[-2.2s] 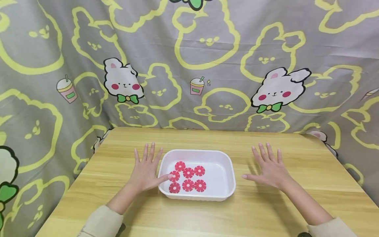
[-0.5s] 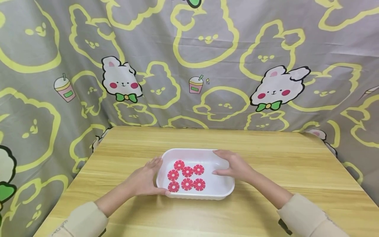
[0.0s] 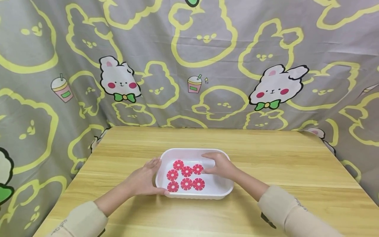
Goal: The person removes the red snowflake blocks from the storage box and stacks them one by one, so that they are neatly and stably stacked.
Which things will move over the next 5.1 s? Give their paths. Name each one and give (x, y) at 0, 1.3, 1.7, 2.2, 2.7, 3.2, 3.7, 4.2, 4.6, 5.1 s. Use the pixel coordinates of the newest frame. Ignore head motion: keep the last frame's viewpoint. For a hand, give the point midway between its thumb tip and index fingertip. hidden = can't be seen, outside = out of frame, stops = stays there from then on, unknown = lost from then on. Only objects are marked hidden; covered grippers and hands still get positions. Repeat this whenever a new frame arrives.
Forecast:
red snowflake block: (198, 169) (198, 169) (198, 169) (200, 171) (203, 170) (210, 166) (220, 166) (232, 166) (245, 168) (253, 174)
right hand: (203, 165) (201, 170) (201, 171) (202, 173) (206, 171) (213, 168) (224, 167) (236, 167) (249, 170) (257, 177)

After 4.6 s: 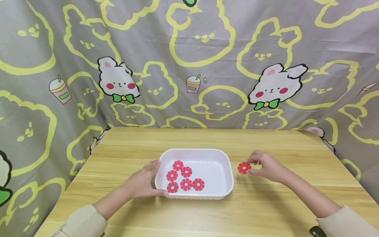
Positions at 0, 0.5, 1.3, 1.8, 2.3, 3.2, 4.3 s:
red snowflake block: (244, 168) (253, 173) (253, 178) stops
right hand: (248, 170) (257, 177) (257, 182) (258, 183) (256, 168) (219, 164) (200, 183)

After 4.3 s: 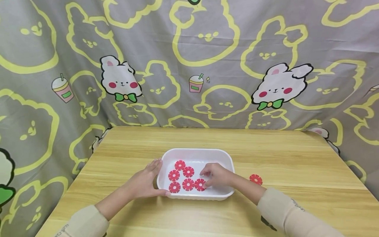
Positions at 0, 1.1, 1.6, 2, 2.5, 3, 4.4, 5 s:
red snowflake block: (201, 185) (202, 184) (207, 183) (214, 178) (222, 174) (233, 174) (256, 180) (256, 180)
right hand: (202, 183) (204, 185) (210, 183) (217, 179) (225, 176) (236, 176) (260, 183) (261, 184)

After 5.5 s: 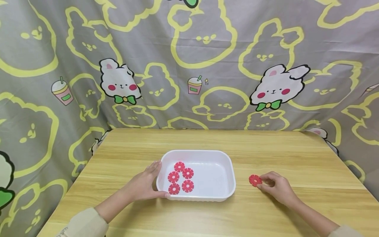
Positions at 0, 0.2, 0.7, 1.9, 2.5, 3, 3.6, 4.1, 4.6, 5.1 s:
right hand: (260, 184) (260, 184) (261, 178) (223, 158) (204, 162) (193, 164) (190, 172) (190, 175) (192, 176) (198, 176)

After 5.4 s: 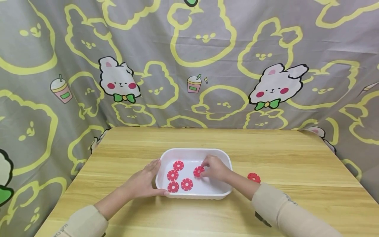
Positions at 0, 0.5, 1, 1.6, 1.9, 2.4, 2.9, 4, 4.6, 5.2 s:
red snowflake block: (199, 172) (205, 172) (212, 167) (226, 166) (233, 167) (242, 171) (252, 175) (254, 177) stops
right hand: (201, 173) (208, 173) (216, 169) (229, 168) (236, 170) (247, 175) (256, 179) (259, 181) (259, 181) (261, 167)

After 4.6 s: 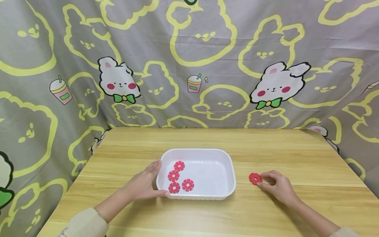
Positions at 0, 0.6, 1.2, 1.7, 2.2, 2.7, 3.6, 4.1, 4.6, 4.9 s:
right hand: (260, 182) (262, 167) (242, 158) (224, 159) (204, 164) (193, 177) (190, 186) (190, 187) (191, 184) (192, 184)

